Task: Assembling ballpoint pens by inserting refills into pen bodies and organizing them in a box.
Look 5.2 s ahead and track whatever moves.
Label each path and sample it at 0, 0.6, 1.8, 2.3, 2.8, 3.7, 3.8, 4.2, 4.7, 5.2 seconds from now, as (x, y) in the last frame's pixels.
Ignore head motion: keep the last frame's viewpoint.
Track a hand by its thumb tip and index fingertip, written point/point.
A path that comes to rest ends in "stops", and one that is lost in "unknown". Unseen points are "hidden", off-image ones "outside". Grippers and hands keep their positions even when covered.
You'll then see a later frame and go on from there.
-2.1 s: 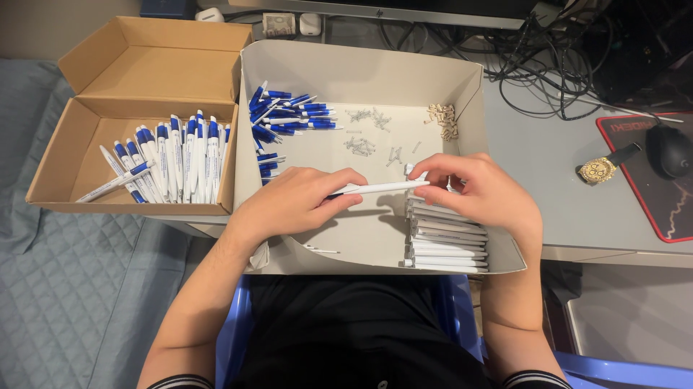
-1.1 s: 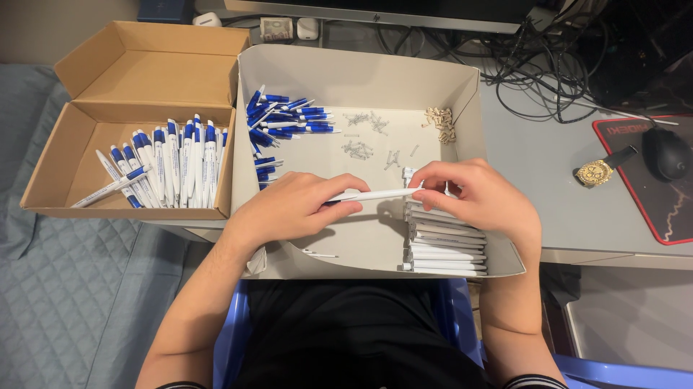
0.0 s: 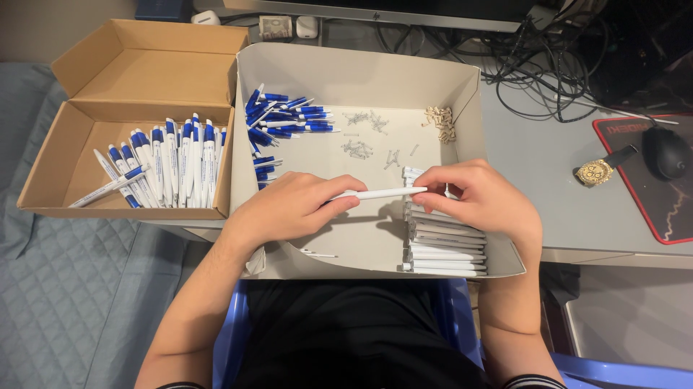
left hand: (353, 200)/(364, 197) (354, 205)/(362, 200) (355, 214)/(365, 199) (354, 208)/(364, 199) (352, 202)/(365, 197) (354, 214)/(359, 199) (354, 215)/(357, 200) (353, 209)/(356, 198) (354, 201)/(359, 206) (355, 214)/(358, 205)
right hand: (423, 195)/(416, 198) (423, 193)/(418, 203) (418, 190)/(425, 213) (418, 191)/(425, 214) (420, 199)/(409, 190) (421, 194)/(413, 203) (421, 193)/(414, 203) (422, 192)/(421, 210) (418, 200)/(416, 203) (418, 196)/(418, 211)

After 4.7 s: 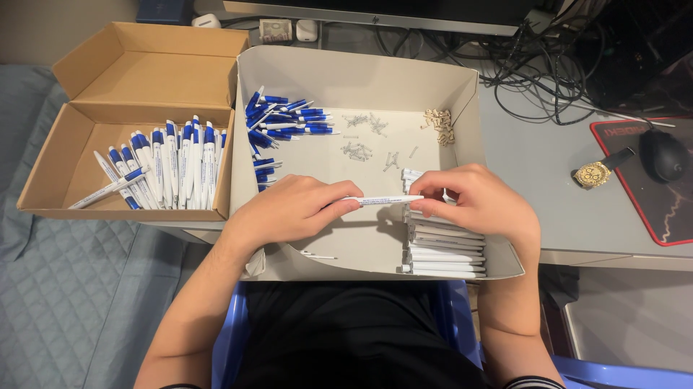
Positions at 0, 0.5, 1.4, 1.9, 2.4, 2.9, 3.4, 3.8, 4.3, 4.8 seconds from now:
white pen with blue grip: (368, 201) (367, 202) (370, 202) (369, 203) (368, 203) (370, 204) (369, 194) (379, 182) (371, 198) (346, 182)
left hand: (354, 203)/(358, 208) (355, 216)/(358, 207) (351, 202)/(370, 203) (357, 217)/(367, 205) (355, 211)/(365, 209) (357, 211)/(373, 207) (354, 201)/(369, 179) (346, 191)/(358, 186) (350, 209)/(357, 204) (338, 184)/(344, 166)
right hand: (417, 202)/(415, 205) (417, 197)/(417, 213) (415, 203)/(417, 213) (413, 201)/(423, 219) (414, 201)/(426, 221) (414, 211)/(413, 214) (419, 195)/(421, 212) (424, 188)/(411, 186) (421, 194)/(419, 209) (416, 206)/(419, 216)

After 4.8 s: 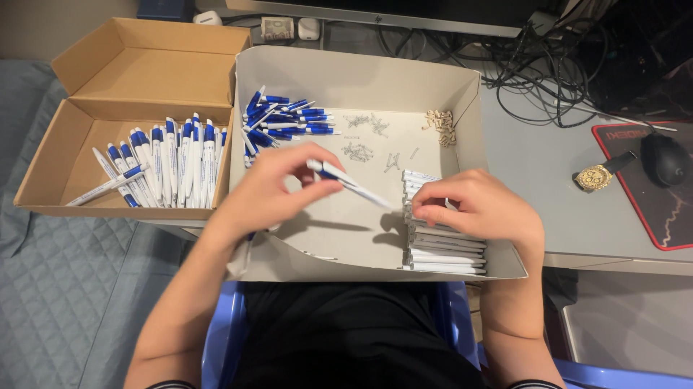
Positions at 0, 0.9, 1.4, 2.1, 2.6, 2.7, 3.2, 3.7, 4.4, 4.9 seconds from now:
white pen with blue grip: (350, 185) (175, 134) (185, 135) (210, 137) stops
thin white ink refill: hidden hidden hidden hidden (310, 255) (309, 248) (332, 185) (349, 139) (350, 146) (349, 147)
left hand: (339, 185)/(345, 167) (183, 120)/(163, 109) (214, 112)/(203, 104) (295, 254)/(293, 249) (304, 252)/(299, 249) (315, 247)/(307, 244) (345, 127)/(346, 132) (331, 114)/(342, 129) (334, 120)/(347, 136) (337, 125)/(349, 137)
right hand: (417, 208)/(420, 218) (420, 206)/(420, 218) (429, 208)/(417, 215) stops

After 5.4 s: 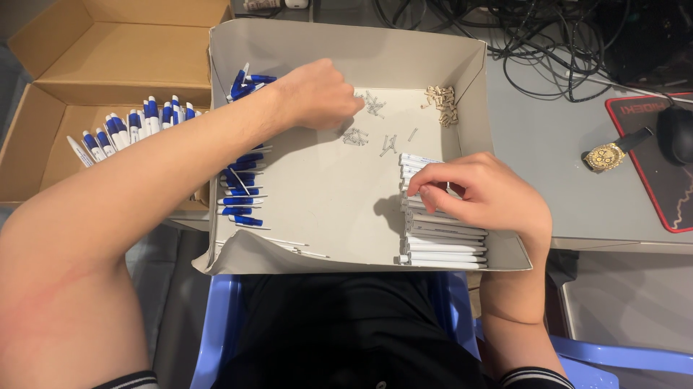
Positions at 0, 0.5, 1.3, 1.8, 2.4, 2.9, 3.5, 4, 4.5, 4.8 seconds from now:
thin white ink refill: hidden hidden hidden (384, 175) (390, 183) (400, 182) (371, 171) (348, 161) (346, 153) (344, 155)
small metal spring: hidden hidden hidden hidden hidden (409, 182) (378, 171) (355, 163) (354, 156) (354, 157)
white pen barrel: hidden hidden hidden hidden hidden hidden (433, 155) (422, 157) (419, 142) (410, 169)
left hand: (332, 98)/(329, 107) (389, 150)/(407, 132) (394, 179)/(402, 169) (390, 179)/(365, 192) (396, 185)/(376, 195) (410, 189)/(398, 177) (359, 153)/(357, 155) (335, 156)/(319, 164) (338, 152)/(322, 157) (340, 155)/(331, 154)
right hand: (430, 189)/(413, 197) (428, 173)/(414, 178) (427, 178)/(415, 183) (427, 177)/(415, 176) (427, 180)/(414, 179) (425, 182)/(417, 188) (427, 154)/(422, 153) (433, 161)/(432, 157) (431, 154)/(433, 144) (408, 181)/(413, 177)

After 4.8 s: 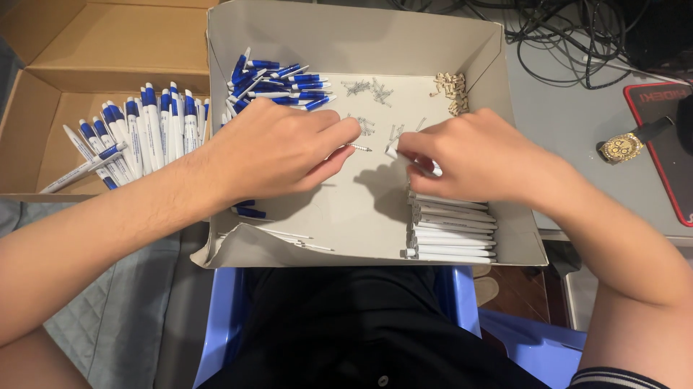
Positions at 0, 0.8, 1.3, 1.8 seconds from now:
white pen barrel: (419, 161) (405, 176) (411, 170) (409, 172)
left hand: (346, 146)/(336, 145) (349, 157)/(340, 156) (359, 147)/(384, 146) (370, 157)/(368, 155)
right hand: (417, 173)/(422, 169) (400, 181)/(404, 176) (394, 177)/(390, 164) (387, 185)/(382, 175)

